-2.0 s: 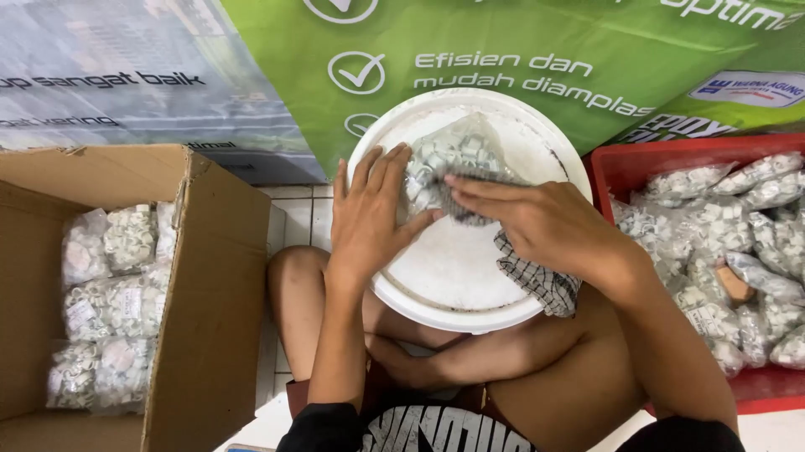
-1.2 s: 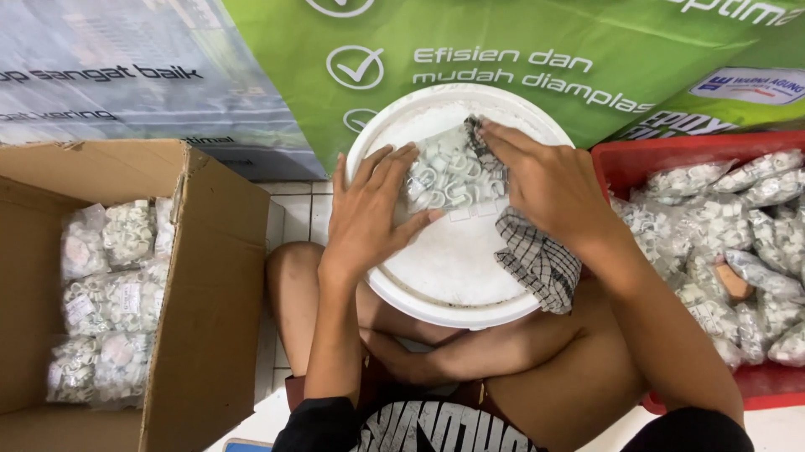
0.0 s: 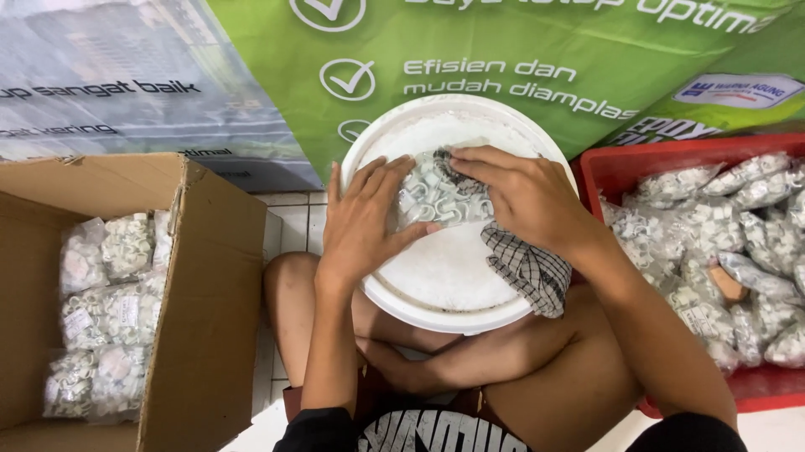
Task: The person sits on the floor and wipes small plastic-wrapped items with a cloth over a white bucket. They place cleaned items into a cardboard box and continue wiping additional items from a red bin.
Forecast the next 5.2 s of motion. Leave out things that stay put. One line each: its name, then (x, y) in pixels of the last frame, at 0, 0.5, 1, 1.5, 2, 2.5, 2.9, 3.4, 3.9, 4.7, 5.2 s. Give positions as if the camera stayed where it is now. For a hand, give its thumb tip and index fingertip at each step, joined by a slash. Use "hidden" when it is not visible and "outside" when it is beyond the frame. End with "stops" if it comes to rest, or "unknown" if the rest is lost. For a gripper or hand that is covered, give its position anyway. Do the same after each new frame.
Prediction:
checkered cloth: (523, 260) (521, 241) (526, 247) (523, 250) (527, 250) (524, 255) (526, 253) (528, 249) (530, 250) (528, 260) (529, 262)
right hand: (496, 179)/(459, 174) (478, 158)/(481, 134) (477, 167)/(467, 162) (474, 169)/(463, 161) (490, 167)/(470, 160) (478, 177)/(466, 179) (483, 176)/(470, 179) (488, 160)/(472, 163) (491, 163)/(478, 167) (492, 202)/(484, 205) (496, 201)/(485, 198)

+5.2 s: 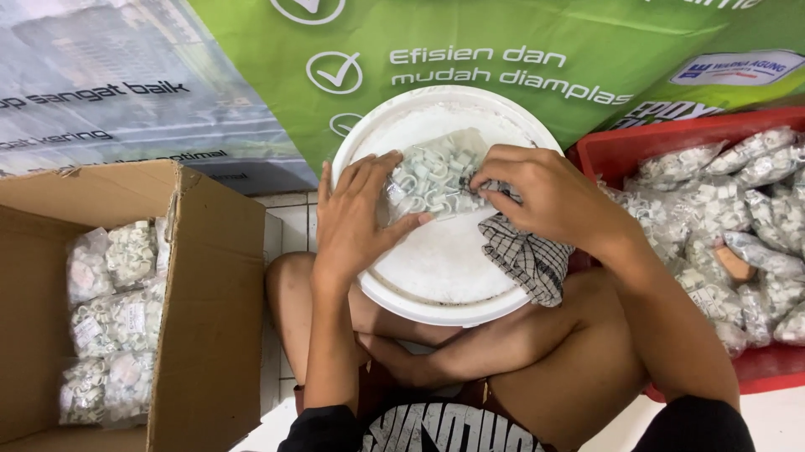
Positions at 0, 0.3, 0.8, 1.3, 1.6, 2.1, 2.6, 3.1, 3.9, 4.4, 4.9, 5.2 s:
checkered cloth: (522, 251) (524, 264) (543, 213) (544, 214) (552, 218) (521, 265) (522, 260) (523, 257) (521, 253) stops
clear plastic bag of white clips: (436, 175) (433, 170) (435, 169) (433, 168) (433, 167) (432, 170) (433, 174) (435, 182) (435, 186) stops
right hand: (486, 191)/(476, 189) (463, 202)/(454, 206) (439, 213)/(434, 219) (430, 208)/(435, 219) (444, 201)/(442, 210) (465, 189)/(456, 195) (463, 173)/(451, 182) (462, 186)/(453, 194) (468, 169)/(446, 177) (454, 164)/(435, 172) stops

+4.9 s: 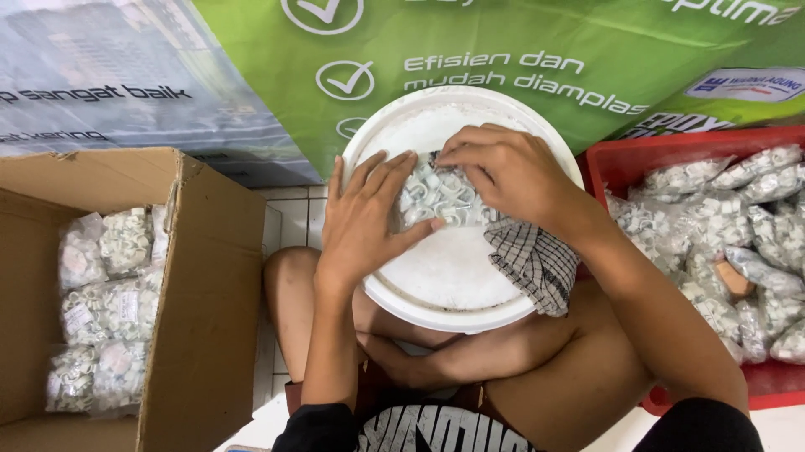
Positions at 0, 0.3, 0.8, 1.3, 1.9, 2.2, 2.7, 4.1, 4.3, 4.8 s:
checkered cloth: (531, 256) (530, 258) (531, 273) (533, 266) (533, 256) (536, 252) (536, 251) (532, 264) (536, 267) (533, 261)
right hand: (467, 159)/(445, 166) (467, 161)/(445, 170) (470, 189)/(447, 196) (493, 180)/(477, 189) (495, 171)/(483, 177) (492, 157)/(481, 164) (483, 163)/(474, 160) (465, 168)/(452, 166) (455, 178)/(439, 181) (447, 160)/(438, 165)

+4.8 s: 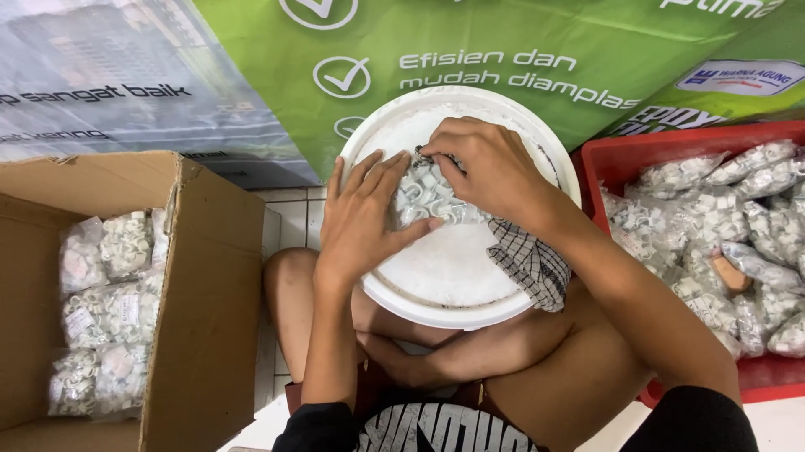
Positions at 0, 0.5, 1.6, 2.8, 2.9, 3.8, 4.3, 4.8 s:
checkered cloth: (528, 257) (530, 263) (548, 214) (530, 272) (529, 270) (526, 254) stops
clear plastic bag of white clips: (438, 192) (432, 193) (441, 175) (439, 179) (441, 181) stops
right hand: (442, 160)/(434, 165) (443, 182)/(431, 189) (445, 213)/(439, 223) (459, 188)/(450, 195) (471, 191)/(466, 195) (463, 166)/(456, 161) (482, 195)/(474, 181) (483, 174)/(474, 174)

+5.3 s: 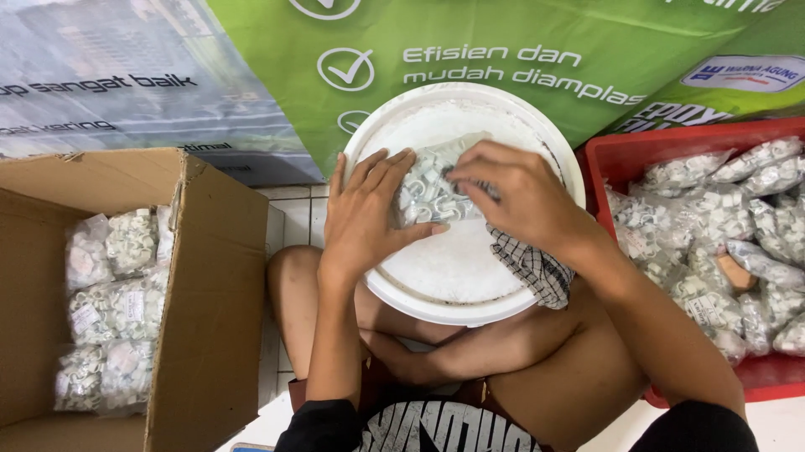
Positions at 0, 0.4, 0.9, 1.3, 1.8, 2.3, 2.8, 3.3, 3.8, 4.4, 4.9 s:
checkered cloth: (531, 261) (546, 210) (547, 209) (539, 209) (550, 214) (549, 216) (528, 278) (529, 208) (518, 273) (516, 262) (513, 254)
clear plastic bag of white clips: (443, 180) (441, 168) (443, 169) (442, 169) (440, 168) (442, 169) (437, 168) (439, 158) (421, 192) (419, 186) (419, 185)
right hand: (459, 182)/(447, 178) (430, 205)/(424, 211) (439, 213)/(433, 215) (429, 213)/(430, 219) (441, 201)/(438, 210) (440, 206)/(441, 218) (433, 205)/(432, 214) (409, 199)/(405, 202) (425, 182)/(422, 186) (430, 168)/(429, 168) (422, 165)/(420, 162)

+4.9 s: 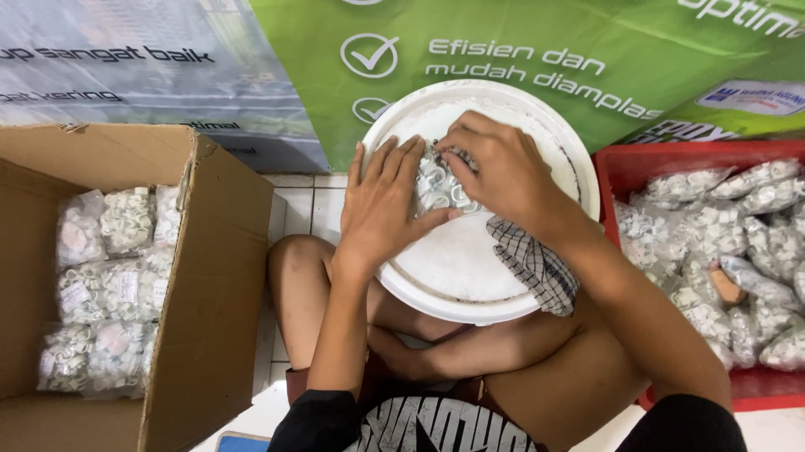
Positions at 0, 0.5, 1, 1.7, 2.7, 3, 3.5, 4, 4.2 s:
clear plastic bag of white clips: (440, 181) (448, 181) (449, 181) (445, 183) (456, 176) stops
right hand: (446, 161)/(444, 158) (459, 137)/(454, 133) (459, 145)/(451, 143) (447, 152)/(439, 146) (476, 179)/(469, 180) (468, 171)/(462, 167) (458, 145)/(453, 138) (466, 151)/(461, 145) (462, 143)/(455, 139)

